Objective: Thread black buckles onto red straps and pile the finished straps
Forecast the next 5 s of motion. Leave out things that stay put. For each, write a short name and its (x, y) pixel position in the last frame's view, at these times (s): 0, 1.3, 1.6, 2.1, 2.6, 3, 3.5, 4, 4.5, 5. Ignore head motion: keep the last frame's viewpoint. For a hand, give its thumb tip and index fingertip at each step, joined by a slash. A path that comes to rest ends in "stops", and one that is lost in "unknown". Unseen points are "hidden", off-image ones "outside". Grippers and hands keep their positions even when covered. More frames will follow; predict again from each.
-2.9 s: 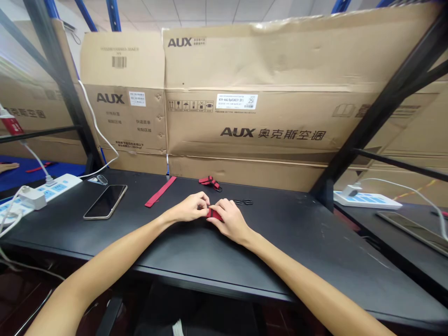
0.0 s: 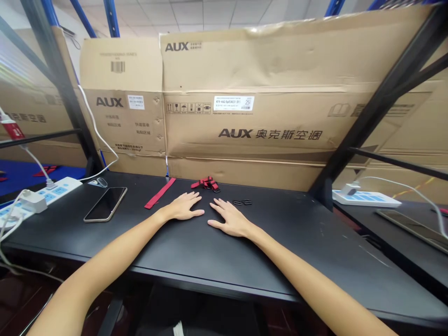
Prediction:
red strap: (160, 193) (160, 193) (160, 193) (184, 197) (187, 202) (181, 211) (180, 212) (180, 212) (180, 212) (184, 215)
black slider buckle: (237, 203) (237, 203) hidden hidden hidden (218, 209) (217, 209) (217, 211) (219, 206) (217, 210)
black loop buckle: (247, 203) (247, 203) (247, 203) (247, 203) (232, 203) (221, 203) (219, 202) (217, 200) stops
left hand: (203, 213)/(203, 197) (204, 213)/(203, 197) (196, 201)/(185, 193) (193, 202)/(196, 198) (193, 206)/(196, 206) (205, 213)/(203, 208) (204, 218)/(202, 212) (204, 214)/(202, 215) (205, 211)/(204, 214) (208, 212)/(208, 214)

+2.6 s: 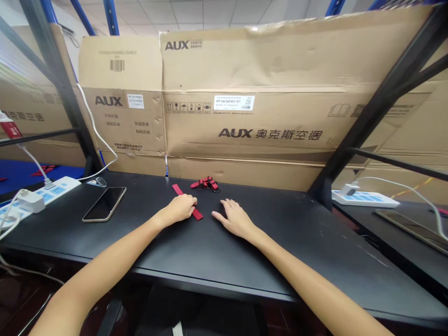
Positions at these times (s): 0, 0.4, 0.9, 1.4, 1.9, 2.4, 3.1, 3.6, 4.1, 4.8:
red strap: (187, 202) (181, 211) (180, 212) (179, 212) (180, 212) (184, 215) (185, 213) (186, 213) (196, 198) (200, 207)
black slider buckle: hidden (218, 209) (217, 209) (217, 211) (219, 206) (217, 210) (213, 212) (213, 209) (211, 211) (200, 216)
black loop buckle: (232, 203) (221, 203) (219, 202) (217, 200) stops
left hand: (193, 206)/(196, 206) (205, 213)/(203, 208) (204, 218)/(202, 212) (204, 214)/(202, 215) (205, 211)/(204, 214) (208, 212)/(208, 214) (208, 213)/(205, 212) (210, 209)/(211, 210) (196, 200)/(198, 199) (201, 193)/(203, 195)
right hand: (215, 213)/(222, 201) (227, 208)/(219, 199) (224, 208)/(226, 206) (215, 215)/(219, 215) (217, 206)/(220, 209) (215, 210)/(211, 207) (213, 213)/(211, 213) (217, 209)/(213, 208) (217, 212)/(210, 211) (207, 227)/(204, 222)

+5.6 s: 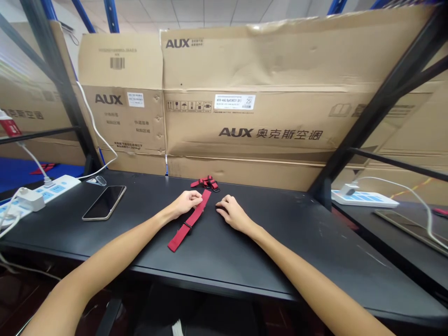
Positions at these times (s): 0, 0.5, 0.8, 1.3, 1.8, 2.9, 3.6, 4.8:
red strap: (192, 219) (188, 220) (187, 222) (191, 224) (198, 217) (208, 210) (208, 214) (211, 210)
black slider buckle: (188, 226) (181, 224) (181, 226) (185, 228) (196, 222) (205, 210) (210, 213) (212, 210)
left hand: (205, 199)/(203, 200) (208, 205)/(208, 208) (210, 209)/(210, 213) (211, 207)/(215, 205) (212, 205)/(213, 208) (216, 218)/(213, 205) (211, 219)/(209, 210) (201, 206)/(204, 200)

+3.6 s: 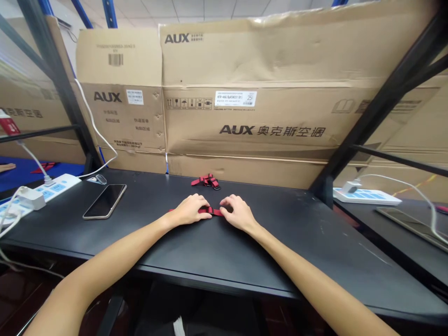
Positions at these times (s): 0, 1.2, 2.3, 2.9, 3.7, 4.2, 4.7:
left hand: (211, 217)/(210, 208) (202, 204)/(205, 198) (209, 206)/(204, 211) (210, 207)/(205, 211) (211, 203)/(207, 208) stops
right hand: (223, 208)/(220, 205) (217, 212)/(215, 207) (214, 214)/(211, 204) (214, 216)/(211, 207) (213, 213)/(211, 206) stops

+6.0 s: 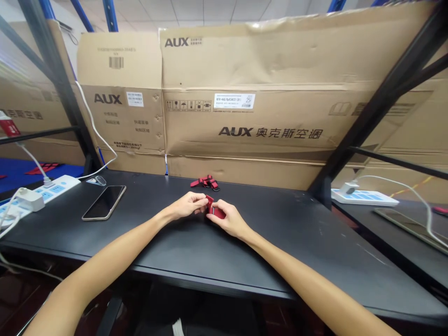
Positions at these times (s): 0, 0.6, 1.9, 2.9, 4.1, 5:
red strap: (214, 209) (213, 210) (213, 212) (207, 210) (206, 187) (206, 187)
left hand: (209, 200)/(208, 208) (208, 200)/(208, 208) (208, 208)/(203, 216) (215, 219)/(216, 207) (204, 212)/(203, 196) (204, 221)/(207, 199)
right hand: (210, 214)/(209, 208) (210, 215)/(208, 209) (210, 217)/(207, 208) (214, 208)/(215, 213) (215, 214)/(218, 199) unknown

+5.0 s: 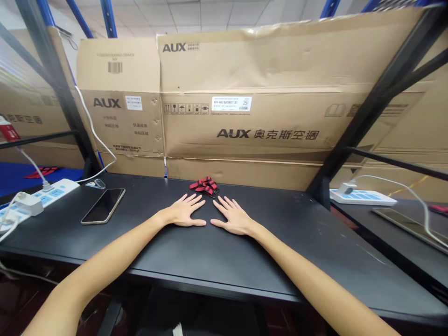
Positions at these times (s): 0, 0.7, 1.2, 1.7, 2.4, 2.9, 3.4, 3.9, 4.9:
red strap: (205, 189) (205, 189) (205, 189) (205, 189) (205, 189) (205, 189) (205, 189) (199, 192) (207, 208)

